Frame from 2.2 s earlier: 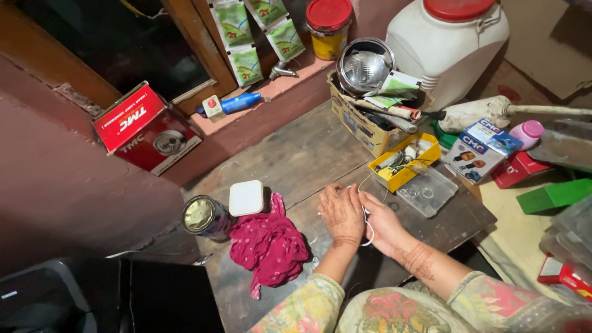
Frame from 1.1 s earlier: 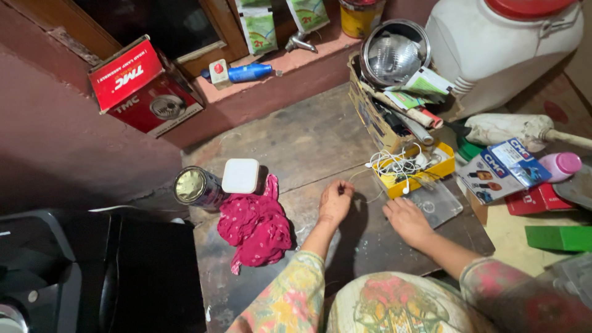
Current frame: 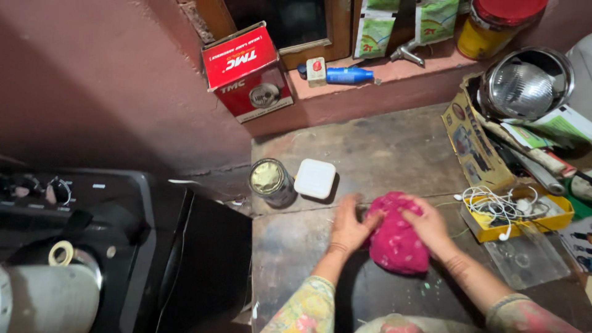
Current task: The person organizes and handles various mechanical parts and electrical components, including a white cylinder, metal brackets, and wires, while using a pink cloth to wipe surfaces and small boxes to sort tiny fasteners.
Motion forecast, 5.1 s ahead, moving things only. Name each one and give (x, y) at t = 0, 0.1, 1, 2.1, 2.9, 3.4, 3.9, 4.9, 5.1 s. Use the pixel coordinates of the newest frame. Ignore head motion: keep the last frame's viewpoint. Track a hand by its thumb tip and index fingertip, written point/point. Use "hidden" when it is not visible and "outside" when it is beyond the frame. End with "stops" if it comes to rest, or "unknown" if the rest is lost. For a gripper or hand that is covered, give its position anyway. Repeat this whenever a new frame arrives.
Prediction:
pink cloth: (398, 233) (405, 201) (358, 154) (325, 113) (338, 123) (411, 116) (411, 116) (400, 174) (419, 169)
small white square container: (315, 179) (313, 177) (408, 113) (403, 128) (403, 128) (408, 125) (454, 64) (448, 87) (448, 87)
tin can with gold lid: (272, 182) (272, 182) (272, 182) (268, 173) (346, 121) (364, 121) (424, 103) (424, 117) (424, 117)
left hand: (377, 217)/(357, 198) (351, 193)/(321, 171) (406, 132)/(407, 94) (289, 183)/(262, 150) (356, 136)/(348, 96) (374, 142)/(340, 106) (433, 123)/(405, 93) (358, 179)/(355, 169) (364, 165)/(365, 163)
right hand: (403, 208)/(401, 196) (419, 188)/(418, 175) (349, 194)/(350, 184) (344, 129)/(357, 116) (364, 187)/(364, 166) (393, 141)/(424, 109) (432, 80)/(478, 42) (413, 175)/(424, 158) (425, 181)/(440, 159)

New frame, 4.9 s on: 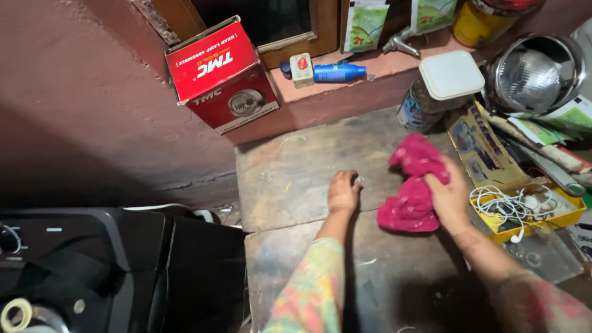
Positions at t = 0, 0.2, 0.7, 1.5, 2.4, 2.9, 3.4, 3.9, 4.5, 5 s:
pink cloth: (413, 188) (435, 180) (298, 259) (313, 320) (430, 240) stops
white cylinder with long hose: hidden hidden hidden outside outside outside hidden outside (256, 167) (265, 142)
left hand: (360, 185)/(356, 175) (364, 167)/(365, 165) (402, 186)/(403, 174) (310, 238)/(310, 232) outside outside outside (558, 261)/(521, 187) (286, 177)/(260, 137) (296, 152)/(278, 118)
right hand: (422, 180)/(433, 161) (436, 186)/(450, 162) (313, 307)/(307, 276) (331, 323)/(313, 290) outside outside unknown

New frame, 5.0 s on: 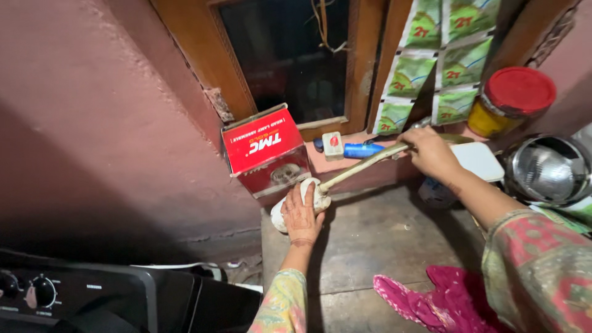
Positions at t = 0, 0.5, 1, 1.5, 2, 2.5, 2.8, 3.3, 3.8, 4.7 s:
white cylinder with long hose: (299, 204) (293, 205) (284, 205) stops
square clear plastic box: outside outside outside outside outside outside outside (504, 302) (452, 232) (461, 239)
left hand: (325, 215)/(311, 182) (326, 216)/(306, 179) (374, 230)/(360, 189) (566, 313)/(591, 271) outside outside outside (468, 305)/(430, 278) (432, 247)/(401, 237) outside
right hand: (405, 153)/(399, 141) (412, 162)/(407, 138) (478, 220)/(496, 183) outside outside outside outside outside outside outside

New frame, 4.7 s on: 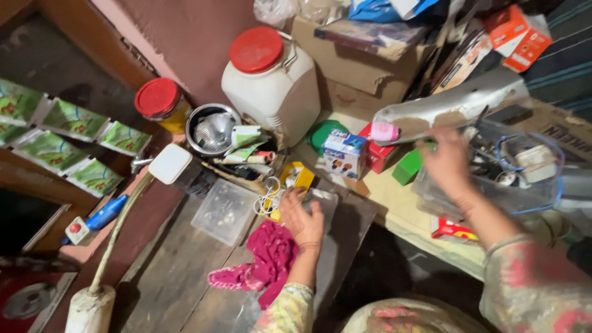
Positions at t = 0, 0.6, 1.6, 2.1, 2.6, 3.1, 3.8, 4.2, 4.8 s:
short rusty silver mudguard: (449, 109) (454, 96) (414, 103) (207, 236) (170, 248) (153, 243) (144, 246) stops
long curved silver mudguard: outside outside outside outside outside outside outside outside (576, 172)
left hand: (313, 202)/(302, 190) (390, 165)/(388, 155) (327, 155)/(328, 165) (183, 313)/(190, 302) (144, 312)/(154, 300) (132, 299)/(144, 289) (163, 272)/(161, 271) (243, 193)/(242, 190) (512, 132)/(505, 115)
right hand: (420, 144)/(428, 134) (532, 75)/(526, 79) outside (233, 169)/(233, 175) (205, 192)/(209, 197) (189, 204)/(193, 199) (218, 194)/(218, 192) (340, 164)/(333, 163) outside

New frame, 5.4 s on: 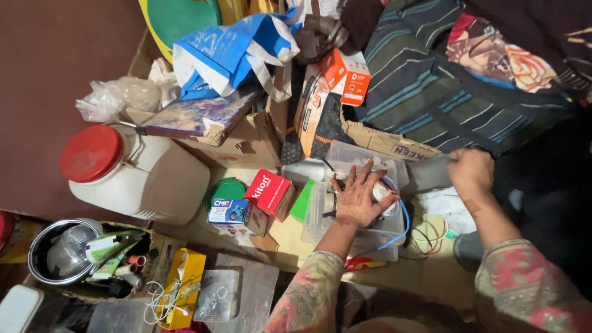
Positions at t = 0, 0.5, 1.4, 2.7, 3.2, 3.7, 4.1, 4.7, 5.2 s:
long curved silver mudguard: (416, 174) (411, 167) (473, 166) (154, 330) outside outside outside outside outside
rectangular clear plastic case: (365, 159) (365, 159) (406, 131) outside outside outside outside stops
left hand: (399, 201)/(384, 174) (389, 225)/(375, 178) (369, 150)/(381, 113) outside outside outside outside outside outside
right hand: (454, 159)/(454, 154) (429, 122)/(430, 126) (543, 15)/(533, 10) outside outside outside outside outside outside

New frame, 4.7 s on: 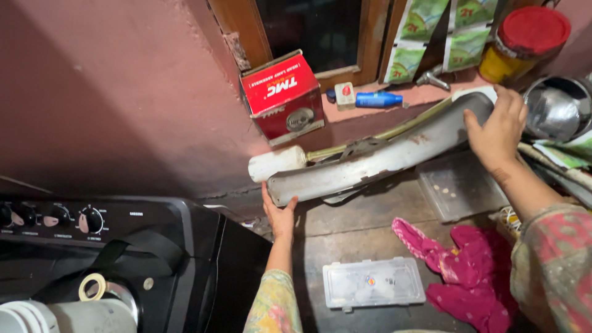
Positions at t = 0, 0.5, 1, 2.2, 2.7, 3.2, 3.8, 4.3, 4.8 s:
white cylinder with long hose: (277, 163) (277, 163) (277, 163) (259, 158) (274, 175) (266, 170) (259, 152) (253, 151) (228, 143)
long curved silver mudguard: (384, 155) (378, 177) (366, 145) (350, 126) (338, 129) stops
red TMC headlamp box: (282, 97) (282, 97) (282, 97) (282, 97) (282, 97) (275, 124) (273, 93) stops
left hand: (298, 200)/(263, 182) (290, 210)/(266, 196) (286, 187)/(266, 182) (228, 158)/(226, 160) (264, 193)/(234, 176) (267, 185)/(232, 159) (259, 184)/(235, 152) (245, 181)/(216, 144) (229, 181)/(187, 153)
right hand: (468, 116)/(494, 95) (392, 207)/(392, 172) (363, 216)/(368, 181) (348, 201)/(340, 181) (324, 160)/(332, 150) (294, 150)/(309, 110) (334, 123)/(345, 87) (341, 150)/(341, 129) (344, 80)/(341, 69)

